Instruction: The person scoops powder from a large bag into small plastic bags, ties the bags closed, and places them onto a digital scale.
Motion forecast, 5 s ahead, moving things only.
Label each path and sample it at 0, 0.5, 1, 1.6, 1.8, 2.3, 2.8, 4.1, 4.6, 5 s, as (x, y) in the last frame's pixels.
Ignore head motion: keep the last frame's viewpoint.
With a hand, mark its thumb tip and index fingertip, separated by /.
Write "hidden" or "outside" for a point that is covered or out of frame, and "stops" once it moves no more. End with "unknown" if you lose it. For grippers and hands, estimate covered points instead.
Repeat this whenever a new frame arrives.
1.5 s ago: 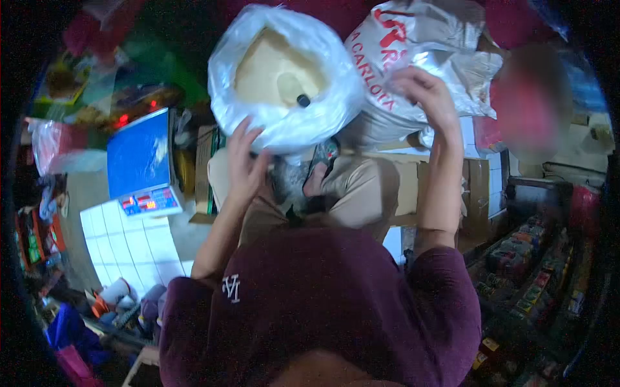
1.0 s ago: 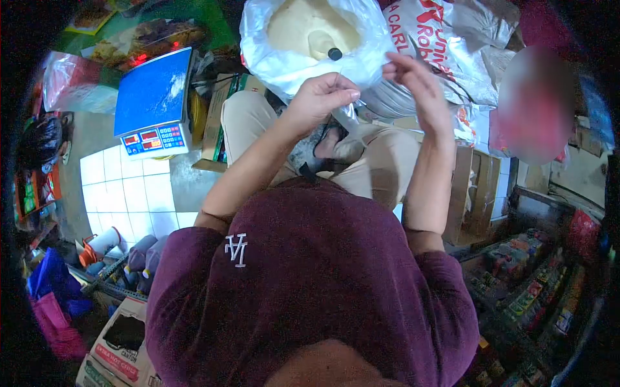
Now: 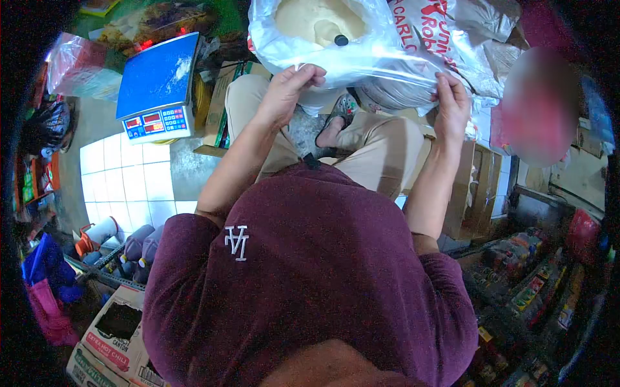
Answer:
small clear plastic bag: (378, 75) (337, 96) (302, 116) (326, 90) (325, 85) (325, 90) (295, 87) (270, 65) stops
left hand: (312, 70)/(320, 75) (307, 95)/(309, 102) (298, 97)/(301, 98) (310, 70)/(316, 69) (309, 69)/(309, 68) (316, 85)/(311, 84) (278, 85)/(284, 77) (269, 58)/(270, 51) (258, 62)/(259, 55) (258, 61)/(259, 55)
right hand: (441, 78)/(437, 74) outside outside (339, 83)/(338, 73) (348, 73)/(361, 54) (335, 78)/(336, 76) (317, 80)/(309, 70) outside/(300, 0) (294, 1)/outside outside

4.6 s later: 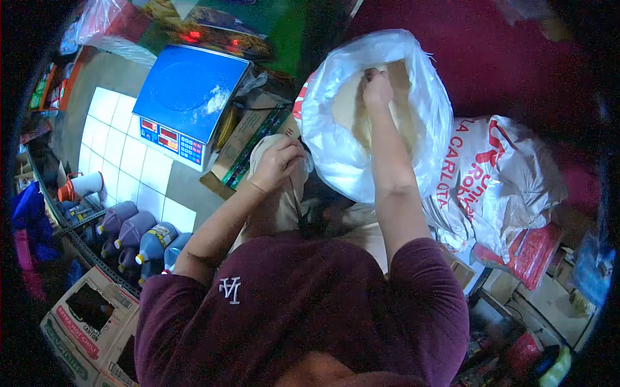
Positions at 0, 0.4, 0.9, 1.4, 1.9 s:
right hand: (364, 76)/(368, 72) (378, 80)/(381, 80) (368, 77)/(369, 75) (376, 77)/(378, 76) (368, 76)/(370, 74)

